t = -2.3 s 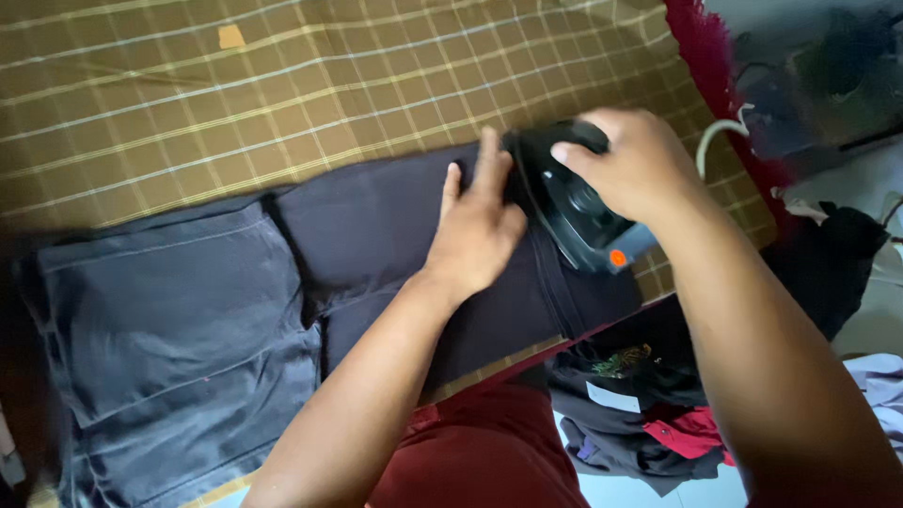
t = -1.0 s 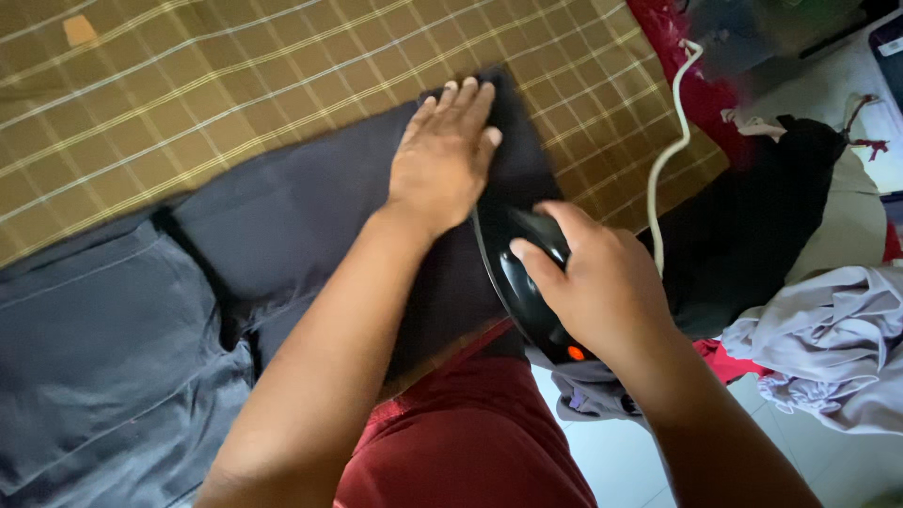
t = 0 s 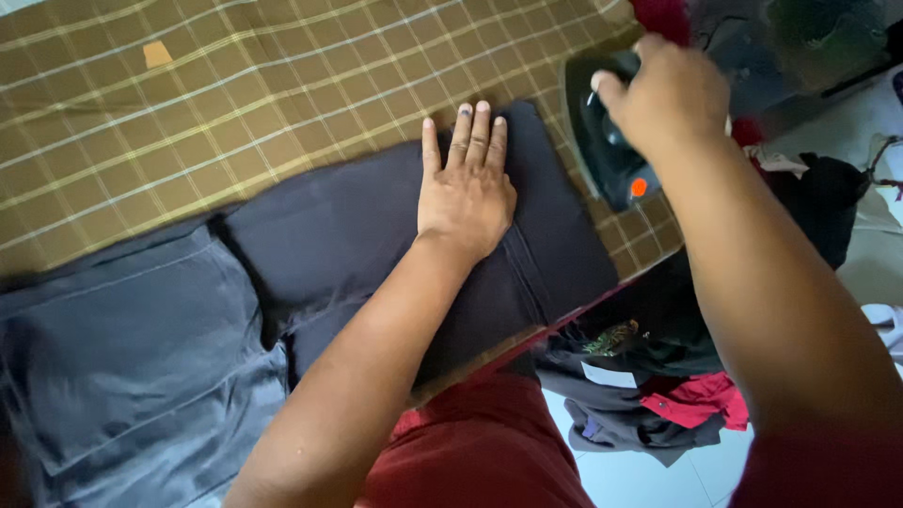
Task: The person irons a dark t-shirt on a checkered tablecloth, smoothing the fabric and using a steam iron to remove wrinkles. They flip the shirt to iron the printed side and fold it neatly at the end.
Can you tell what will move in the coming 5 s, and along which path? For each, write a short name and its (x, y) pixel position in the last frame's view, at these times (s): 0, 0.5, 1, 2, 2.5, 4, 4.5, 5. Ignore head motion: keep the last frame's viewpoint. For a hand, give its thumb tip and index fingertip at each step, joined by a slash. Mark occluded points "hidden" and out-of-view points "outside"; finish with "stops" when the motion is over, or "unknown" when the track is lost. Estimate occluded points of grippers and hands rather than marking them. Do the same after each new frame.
dark printed t-shirt: (303, 296) (311, 312) (245, 340) (337, 269) (328, 272) (321, 285) (315, 284) (319, 291)
left hand: (505, 175)/(499, 120) (527, 209)/(525, 218) (325, 247)/(339, 226) (231, 333)/(242, 306) (152, 253)/(138, 288) (310, 293)/(263, 234) (372, 352)/(329, 267) (323, 382)/(325, 368)
right hand: (600, 74)/(641, 65) (571, 223)/(586, 214) (394, 287)/(379, 282) (425, 158)/(428, 140) (296, 421)/(268, 412) (385, 385)/(390, 376) (427, 290)/(421, 206) (418, 356)/(404, 337)

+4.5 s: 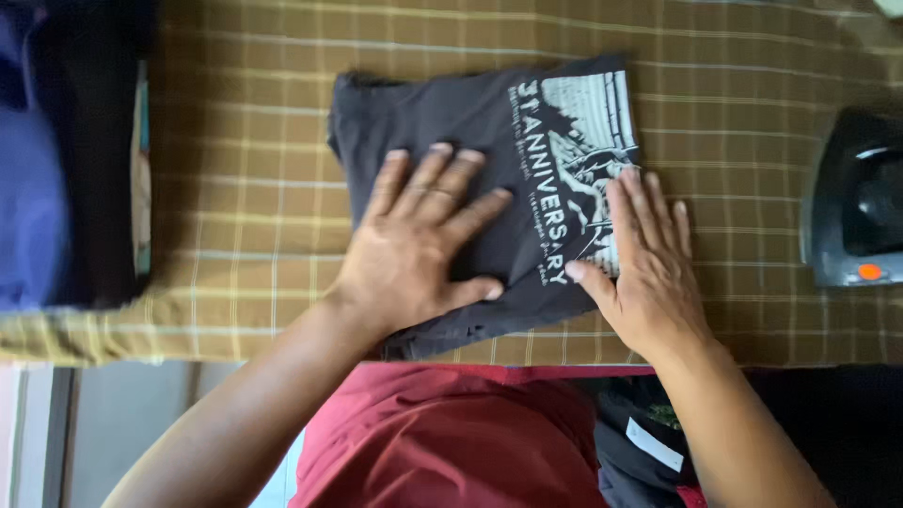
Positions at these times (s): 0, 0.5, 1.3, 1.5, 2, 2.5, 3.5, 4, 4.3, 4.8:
black electric iron: (858, 202) (858, 202) (858, 202) (858, 202) (858, 202) (858, 202) (852, 193) (476, 125) (469, 153) (409, 102)
left hand: (503, 290)/(506, 192) (455, 291)/(459, 279) (439, 286)/(462, 250) (443, 300)/(463, 251) (443, 377)/(463, 241) (491, 120)/(446, 52) (439, 177)/(433, 121) (327, 85)/(328, 85) (333, 94)/(330, 98) (328, 122)/(323, 100)
right hand: (573, 263)/(614, 180) (535, 317)/(534, 293) (473, 324)/(469, 318) (487, 333)/(485, 332) (576, 262)/(632, 179) (558, 99)/(596, 53) (869, 126)/(890, 107) (442, 83)/(491, 66) (452, 159)/(489, 131) (336, 53)/(398, 30)

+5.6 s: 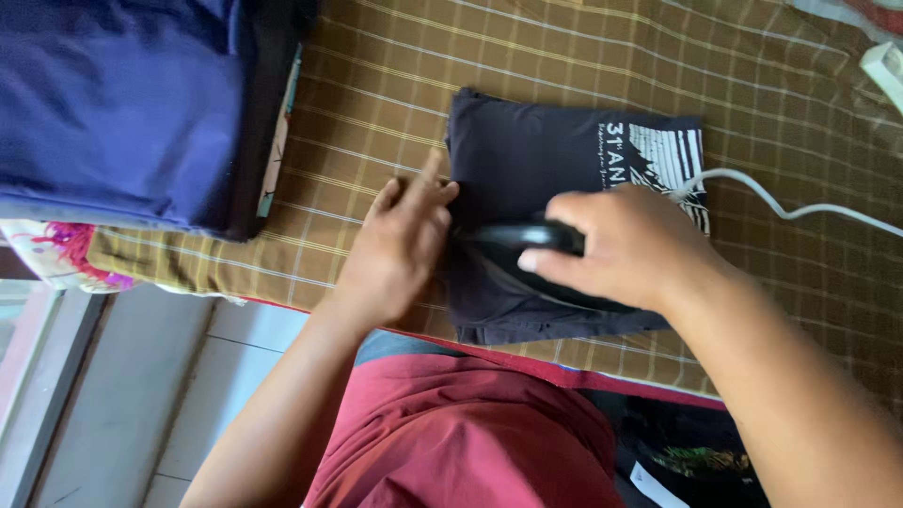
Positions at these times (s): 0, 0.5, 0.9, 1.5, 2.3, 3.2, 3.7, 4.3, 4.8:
black electric iron: (557, 261) (514, 294) (576, 219) (595, 216) (595, 216) (595, 216) (543, 225) (591, 275) (650, 308)
left hand: (444, 217)/(439, 158) (423, 161)/(446, 115) (464, 178)/(489, 143) (539, 318)/(507, 214) (566, 374)/(616, 324) (568, 401)/(643, 326) (567, 380)/(622, 364) (583, 440)/(609, 437) (648, 209)/(674, 168)
right hand: (528, 263)/(568, 256) (484, 320)/(505, 286) (545, 249)/(591, 207) (617, 326)/(625, 329) (706, 328)/(700, 324) (701, 260)/(714, 249) (528, 232)/(566, 204) (566, 298)/(614, 278) (618, 328)/(661, 307)

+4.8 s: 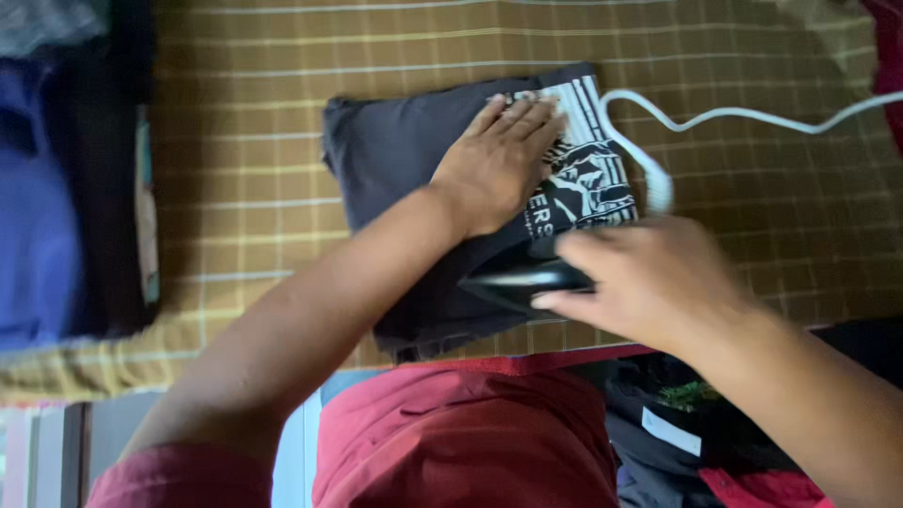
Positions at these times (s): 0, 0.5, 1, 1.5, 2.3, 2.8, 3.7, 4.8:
black electric iron: (550, 278) (647, 263) (610, 115) (644, 74) (797, 38) (797, 38) (706, 66) (385, 50)
dark printed t-shirt: (483, 209) (483, 209) (483, 209) (483, 209) (490, 199) outside (448, 137) (448, 137)
left hand: (549, 167)/(565, 116) (569, 207)/(536, 128) (581, 239)/(536, 135) (576, 237)/(534, 137) (374, 125)/(355, 105) (344, 43)/(289, 41) (620, 273)/(636, 199) (476, 221)/(488, 201)
right hand: (542, 300)/(580, 267) (634, 243)/(704, 267) (589, 93)/(656, 70) (619, 48)/(682, 41) (598, 89)/(598, 85) (741, 2)/outside (703, 18)/outside outside

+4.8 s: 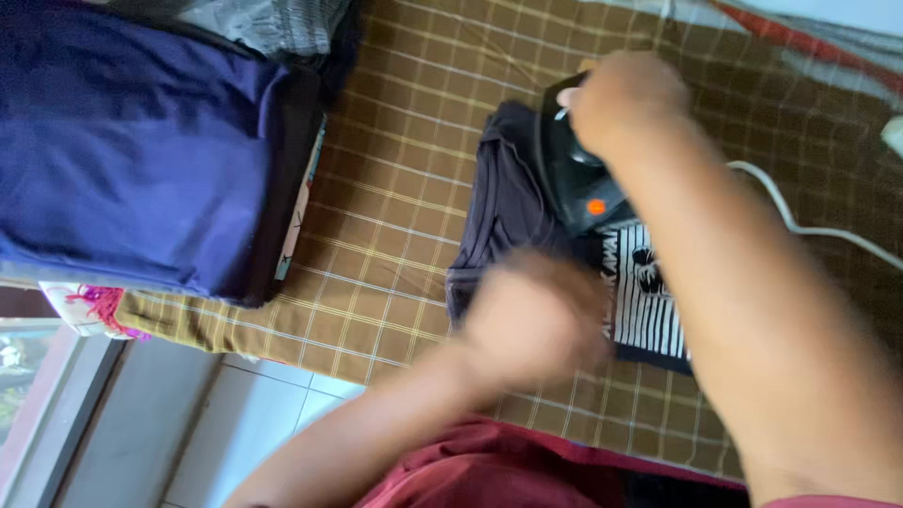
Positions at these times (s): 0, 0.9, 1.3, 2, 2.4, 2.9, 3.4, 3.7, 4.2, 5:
black electric iron: (581, 158) (560, 138) (564, 177) (587, 242) (584, 322) (558, 303) (542, 308) (540, 316) (493, 301) (474, 301)
left hand: (598, 317)/(611, 302) (472, 123)/(472, 136) (513, 111)/(503, 119) (507, 108)/(482, 113) (474, 280)/(450, 280) (471, 312)/(461, 248) (434, 301)/(435, 242) (446, 320)/(441, 241) (424, 325)/(415, 238) (399, 303)/(370, 245)
right hand: (556, 89)/(612, 90) (525, 103)/(568, 73) (540, 136)/(584, 147) (571, 181)/(622, 199) (578, 300)/(633, 308) (550, 299)/(589, 277) (558, 316)/(573, 281) (552, 344)/(569, 304) (495, 314)/(530, 284) (465, 308)/(507, 299)

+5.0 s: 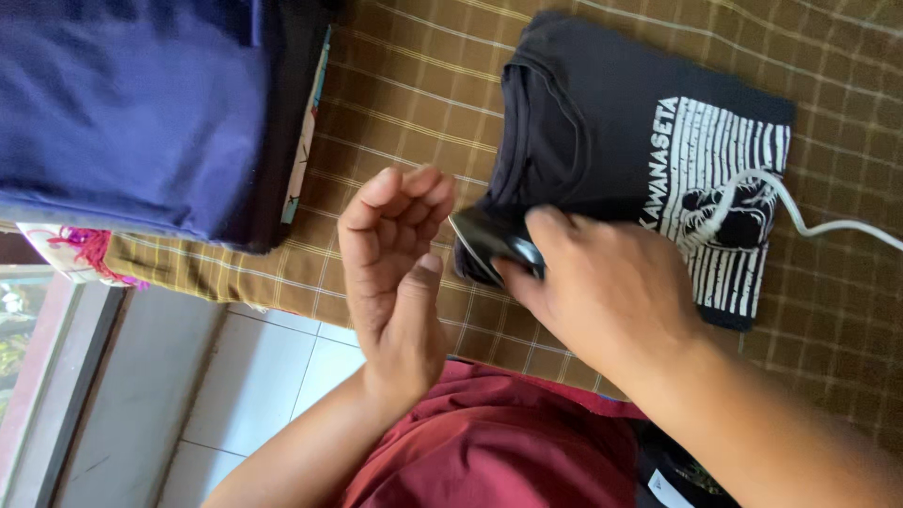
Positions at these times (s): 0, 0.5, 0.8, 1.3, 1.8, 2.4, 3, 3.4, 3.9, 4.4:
black electric iron: (522, 251) (579, 207) (551, 136) (665, 199) (595, 62) (819, 165) (737, 314) (776, 336) (876, 332) outside
left hand: (431, 253)/(395, 182) (557, 279)/(522, 179) (562, 280)/(540, 191) (590, 300)/(548, 199) (608, 277)/(565, 170) (682, 203)/(654, 110) (668, 189)/(656, 115) (673, 199)/(656, 118) (706, 307)/(740, 215) (723, 297)/(747, 215)
right hand: (496, 259)/(544, 249) (546, 202)/(611, 204) (521, 95)/(581, 81) (645, 160)/(708, 170) (558, 26)/outside (810, 92)/(871, 91) (725, 309)/(754, 298) (767, 332)/(789, 321) (878, 276)/outside outside

